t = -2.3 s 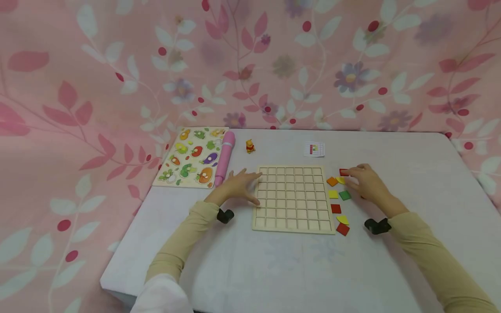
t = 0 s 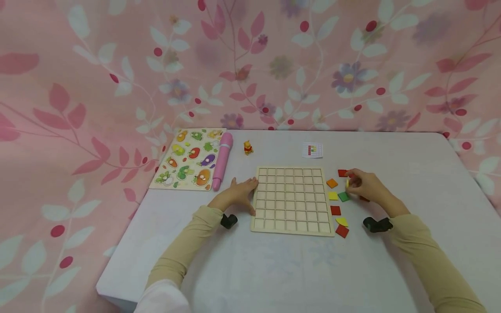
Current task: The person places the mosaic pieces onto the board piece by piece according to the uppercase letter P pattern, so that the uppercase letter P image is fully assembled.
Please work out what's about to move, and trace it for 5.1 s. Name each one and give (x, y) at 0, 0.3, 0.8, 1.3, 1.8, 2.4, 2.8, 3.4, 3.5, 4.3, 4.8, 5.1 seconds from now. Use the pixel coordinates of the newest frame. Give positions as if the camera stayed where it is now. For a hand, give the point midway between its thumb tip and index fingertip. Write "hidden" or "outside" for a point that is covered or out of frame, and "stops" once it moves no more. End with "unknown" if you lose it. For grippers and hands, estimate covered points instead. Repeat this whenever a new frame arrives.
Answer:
yellow rounded mosaic piece: (347, 183) (345, 182) (346, 178) (344, 180) (339, 181) (331, 180) (327, 179) (320, 176) (320, 176) (312, 175) (307, 174) (305, 177)
right hand: (346, 185) (344, 184) (344, 181) (341, 181) (337, 183) (329, 181) (325, 180) (320, 178) (320, 178) (314, 176) (308, 175) (306, 177)

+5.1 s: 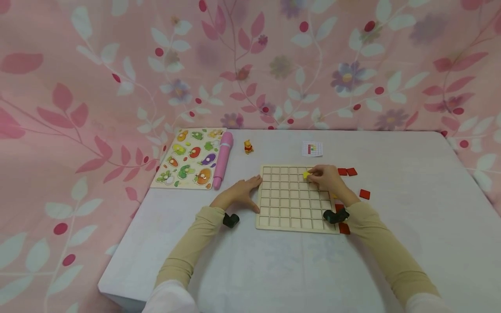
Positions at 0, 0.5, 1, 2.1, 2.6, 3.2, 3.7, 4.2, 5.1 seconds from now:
right hand: (307, 176) (305, 179) (304, 179) (311, 171) (306, 178) (304, 178) (310, 173) (334, 171) (337, 183)

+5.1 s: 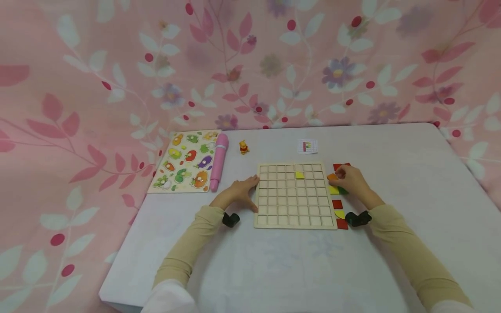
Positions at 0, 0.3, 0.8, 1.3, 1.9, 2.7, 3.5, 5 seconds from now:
orange square mosaic piece: (333, 177) (333, 176) (326, 171) (317, 168) (306, 168) (292, 171) (290, 175) (290, 176)
right hand: (332, 179) (332, 177) (324, 172) (315, 169) (304, 169) (290, 172) (289, 177) (296, 176)

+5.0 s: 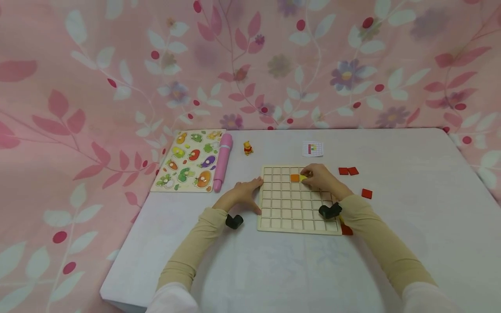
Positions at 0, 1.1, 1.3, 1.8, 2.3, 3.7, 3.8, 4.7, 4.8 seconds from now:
red square mosaic piece: (343, 171) (343, 171) (344, 171) (345, 172) (344, 173) (304, 164) (301, 166) (287, 176) (287, 177)
right hand: (301, 179) (340, 170) (342, 172) (346, 175) (344, 175) (302, 166) (300, 167) (285, 178) (284, 178)

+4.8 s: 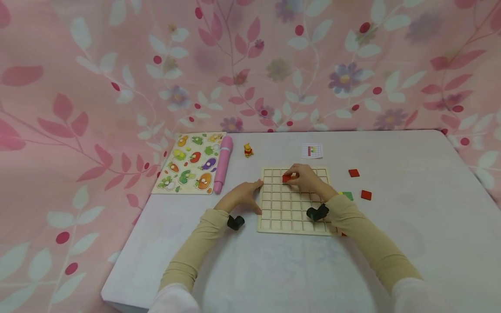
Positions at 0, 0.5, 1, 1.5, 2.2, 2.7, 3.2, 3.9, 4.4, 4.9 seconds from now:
red square mosaic piece: (354, 173) (354, 173) (354, 173) (354, 173) (354, 173) (354, 173) (354, 173) (353, 174) (348, 171) (329, 164)
right hand: (284, 180) (284, 180) (283, 179) (282, 180) (304, 166) (340, 163) (352, 172) (354, 175) (348, 172) (330, 166)

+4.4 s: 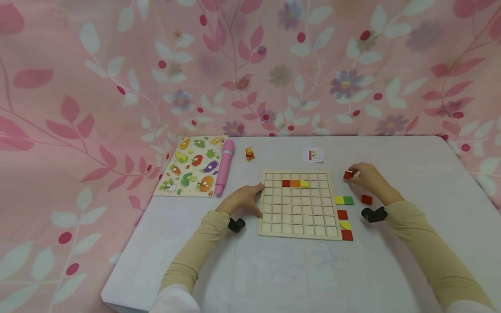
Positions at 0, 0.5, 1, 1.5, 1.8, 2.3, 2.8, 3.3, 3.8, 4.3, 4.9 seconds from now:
red square mosaic piece: (348, 175) (329, 168) (309, 170) (293, 175) (290, 183) (289, 190) stops
right hand: (348, 176) (330, 169) (308, 172) (292, 177) (289, 183) (287, 190) (286, 192) (285, 194) (287, 193) (288, 192) (320, 180)

